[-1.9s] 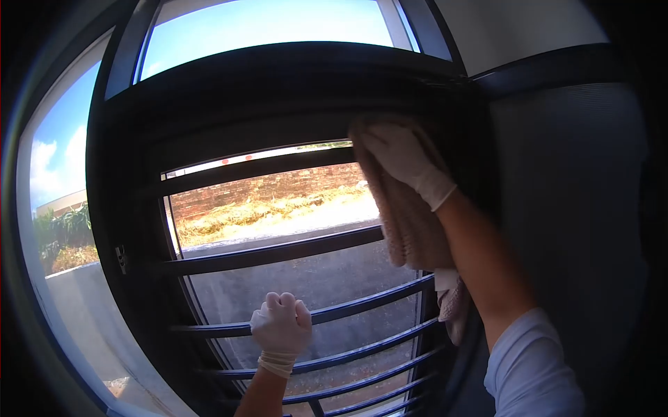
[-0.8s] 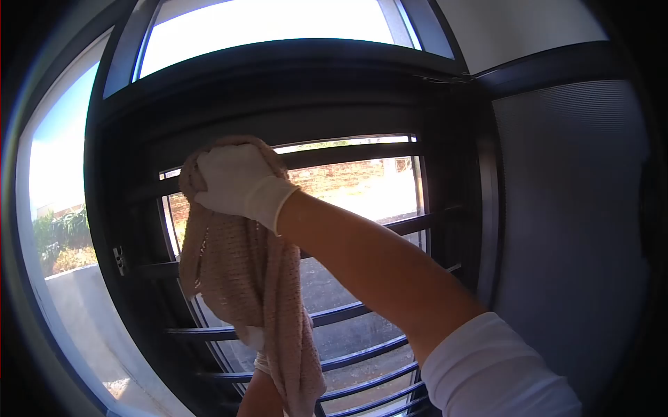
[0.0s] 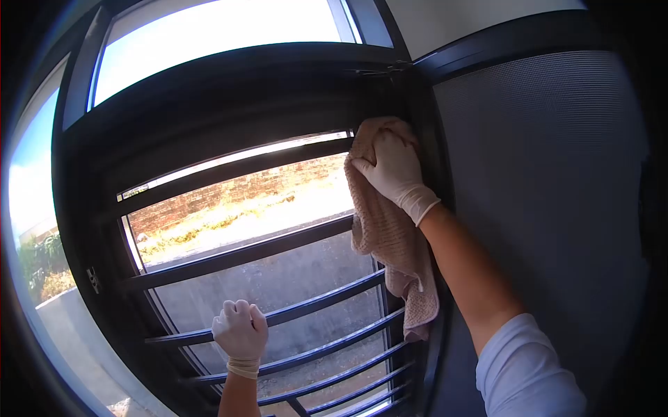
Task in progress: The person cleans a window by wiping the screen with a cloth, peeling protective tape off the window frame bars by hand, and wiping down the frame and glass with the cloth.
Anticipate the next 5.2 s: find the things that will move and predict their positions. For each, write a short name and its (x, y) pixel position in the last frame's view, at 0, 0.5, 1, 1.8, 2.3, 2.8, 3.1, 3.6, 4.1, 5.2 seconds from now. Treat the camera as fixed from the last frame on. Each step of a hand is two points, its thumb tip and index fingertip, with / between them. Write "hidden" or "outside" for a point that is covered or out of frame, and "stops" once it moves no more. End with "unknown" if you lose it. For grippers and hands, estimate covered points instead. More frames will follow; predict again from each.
beige knitted cloth: (390, 224) (384, 218) (387, 200) (345, 282) (191, 287) (252, 318) (338, 287) (351, 291) (377, 281) (348, 299)
black-framed glass window sash with handle: (271, 287) (271, 287) (271, 287) (271, 287) (271, 287) (271, 287) (271, 287) (271, 287) (275, 337) (284, 336)
left hand: (249, 306)/(245, 316) (249, 305)/(245, 316) (247, 304)/(245, 315) (245, 302)/(246, 312) (229, 323)/(224, 315) (243, 318)/(236, 295) (253, 312)/(247, 316) (244, 357)/(233, 352) (246, 411)/(251, 415) (250, 416)/outside
right hand: (351, 160)/(376, 140) (355, 136)/(373, 139) (345, 116)/(369, 106) (281, 234)/(300, 218) (138, 281)/(136, 272) (207, 269)/(211, 257) (305, 247)/(315, 220) (315, 233)/(324, 207) (348, 207)/(348, 189) (308, 233)/(327, 212)

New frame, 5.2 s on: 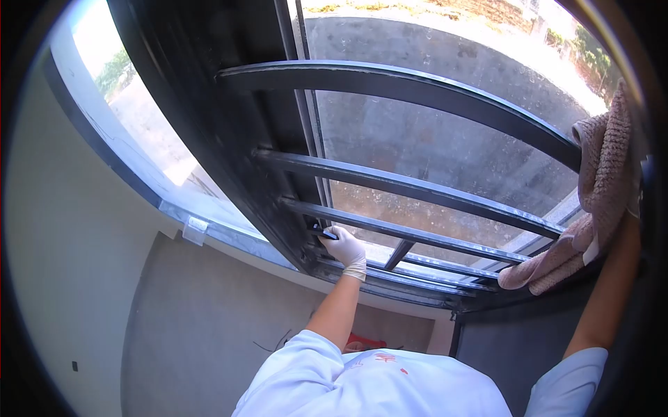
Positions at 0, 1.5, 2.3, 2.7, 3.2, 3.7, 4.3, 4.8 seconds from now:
beige knitted cloth: (595, 193) (594, 194) (603, 194) (610, 177) (611, 173) (521, 48) (378, 325) (289, 144)
black-framed glass window sash with handle: (438, 146) (435, 146) (444, 131) (469, 77) (470, 71) (481, 81) (494, 76) (494, 76)
left hand: (330, 227)/(330, 227) (314, 213)/(337, 218) (323, 198)/(332, 191) (337, 184)/(335, 192) (355, 189)/(328, 193) (370, 195)/(333, 180) (413, 287)/(394, 253) (414, 69)/outside

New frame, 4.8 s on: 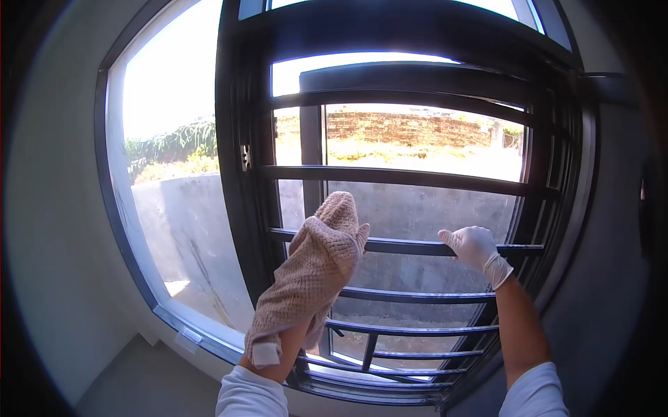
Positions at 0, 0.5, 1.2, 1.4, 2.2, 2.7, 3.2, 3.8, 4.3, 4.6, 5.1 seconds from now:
beige knitted cloth: (313, 266) (323, 159) (332, 122) (306, 147) (328, 208) (334, 233) (207, 372) (344, 300) (325, 266) (322, 229) (335, 281)
left hand: (357, 238)/(344, 210) (356, 138)/(352, 112) (368, 95)/(357, 83) (334, 103)/(318, 99) (344, 201)/(334, 184) (343, 238)/(335, 214) (262, 322)/(246, 307) (354, 287)/(346, 270) (345, 249)/(336, 240) (338, 224)/(331, 219) (352, 261)/(355, 261)

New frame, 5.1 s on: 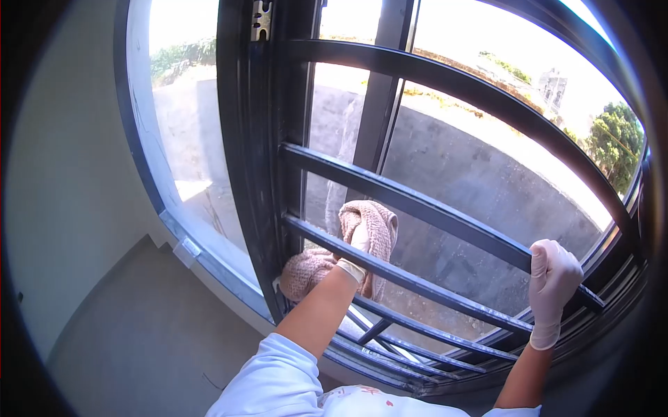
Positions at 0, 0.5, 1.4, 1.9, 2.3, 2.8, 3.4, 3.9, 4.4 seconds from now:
beige knitted cloth: (360, 238) (330, 332) (346, 249) (343, 230) (345, 217) (349, 190) (336, 235) (329, 269) (348, 267)
left hand: (392, 218)/(396, 218) (318, 332)/(331, 328) (360, 235)/(363, 232) (358, 226)/(348, 214) (360, 211)/(352, 203) (372, 182)/(359, 174) (341, 225)/(337, 218) (348, 255)/(350, 262) (333, 241)/(337, 243)
right hand: (538, 242)/(538, 255) (541, 243)/(541, 252) (548, 245)/(542, 256) (548, 245)/(540, 258) (548, 246)/(539, 257) (549, 250)/(542, 260) (554, 249)/(545, 258) (556, 251)/(548, 255) (565, 245)/(555, 241)

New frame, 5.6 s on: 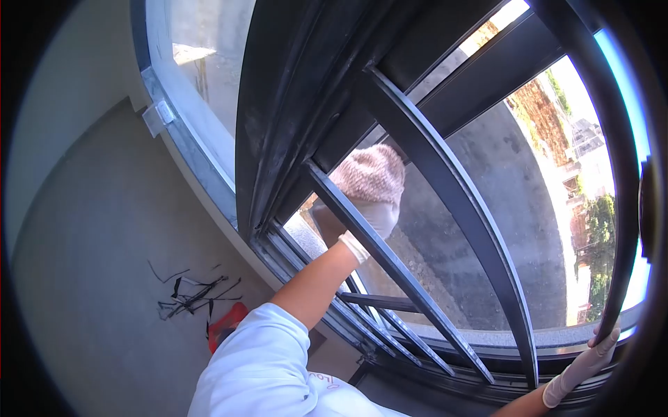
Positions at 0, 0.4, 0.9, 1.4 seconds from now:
beige knitted cloth: (365, 182) (366, 186) (353, 181) (352, 191)
left hand: (403, 199)/(396, 194) (412, 198)/(401, 192) (388, 190)/(374, 205) (383, 197)/(374, 186)
right hand: (618, 330)/(603, 328) (618, 329)/(610, 314) (616, 332)/(603, 322) (616, 331)/(604, 320)

